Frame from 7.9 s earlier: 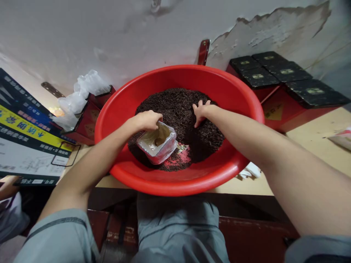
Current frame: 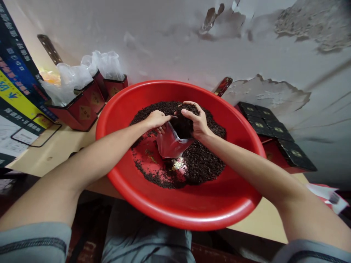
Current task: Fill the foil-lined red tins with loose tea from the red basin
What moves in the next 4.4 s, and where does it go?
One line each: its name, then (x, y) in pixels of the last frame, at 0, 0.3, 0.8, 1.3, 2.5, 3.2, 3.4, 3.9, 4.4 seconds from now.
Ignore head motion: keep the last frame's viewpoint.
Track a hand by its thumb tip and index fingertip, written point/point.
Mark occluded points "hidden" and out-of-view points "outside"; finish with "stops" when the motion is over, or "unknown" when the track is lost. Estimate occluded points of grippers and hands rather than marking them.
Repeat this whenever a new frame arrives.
left hand: (172, 117)/(169, 126) (174, 117)/(169, 126) (171, 117)/(162, 126) (166, 113)/(157, 128) (162, 105)/(159, 117) (165, 116)/(162, 125) (164, 117)/(162, 125) (164, 117)/(161, 126) (164, 119)/(157, 128)
right hand: (181, 111)/(184, 104) (183, 108)/(182, 112) (197, 139)/(196, 123) (194, 143)/(195, 127) (194, 122)/(194, 111) (170, 119)/(180, 106) (171, 118)/(177, 112) (179, 125)/(180, 114) (183, 141)/(177, 124)

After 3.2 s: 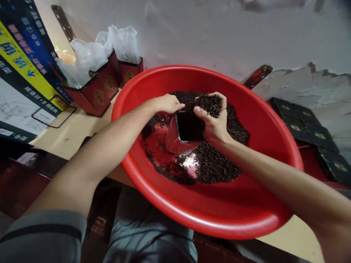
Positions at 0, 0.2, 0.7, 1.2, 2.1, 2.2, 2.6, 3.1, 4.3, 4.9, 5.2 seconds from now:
left hand: (183, 107)/(178, 116) (183, 107)/(178, 116) (182, 107)/(177, 117) (182, 110)/(172, 119) (181, 108)/(172, 116) (181, 106)/(172, 114) (180, 111)/(171, 116) (177, 111)/(172, 117) (177, 112)/(174, 112) stops
right hand: (193, 110)/(205, 96) (194, 110)/(201, 103) (197, 118)/(199, 106) (196, 136)/(192, 117) (201, 125)/(193, 116) (202, 121)/(195, 112) (196, 106)/(208, 86) (187, 114)/(186, 110) (201, 133)/(200, 115) (202, 136)/(200, 118) (201, 137)/(200, 119)

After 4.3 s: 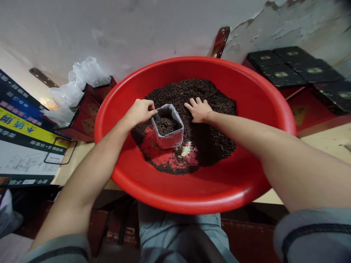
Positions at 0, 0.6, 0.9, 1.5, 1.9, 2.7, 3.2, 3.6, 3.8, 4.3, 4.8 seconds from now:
right hand: (191, 120)/(184, 104) (193, 122)/(185, 107) (193, 124)/(186, 107) (192, 121)/(187, 106) (191, 119)/(188, 107) (191, 114)/(187, 106) (176, 95)/(179, 78) (152, 113)/(161, 97) (152, 114)/(160, 106) (156, 102)/(160, 104) (180, 135)/(175, 115)

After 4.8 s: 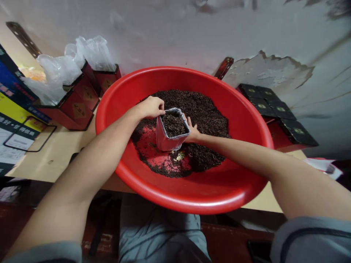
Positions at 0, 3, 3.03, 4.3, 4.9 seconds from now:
left hand: (163, 113)/(161, 114) (155, 101)/(159, 96) (156, 101)/(159, 96) (158, 93)/(168, 87) (162, 92)/(168, 93)
right hand: (177, 139)/(175, 119) (167, 134)/(160, 123) (168, 134)/(161, 124) (171, 121)/(158, 120) (174, 119)/(170, 120)

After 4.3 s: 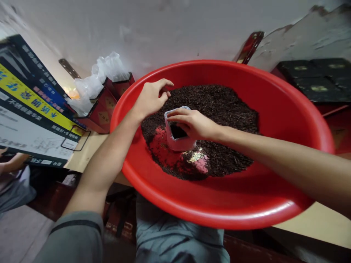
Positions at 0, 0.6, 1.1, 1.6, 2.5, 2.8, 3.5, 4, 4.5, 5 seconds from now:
left hand: (163, 94)/(173, 86) (164, 93)/(173, 93) (177, 123)/(179, 126) (170, 122)/(183, 128) (177, 125)/(175, 127) (174, 131)/(174, 126) (183, 134)/(182, 133) (181, 130)/(183, 132) (178, 124)/(180, 126) (177, 129)/(182, 128)
right hand: (178, 122)/(164, 121) (181, 119)/(177, 120) (199, 100)/(195, 102) (195, 106)/(193, 107) (219, 128)/(220, 114) (216, 124)/(219, 114) unknown

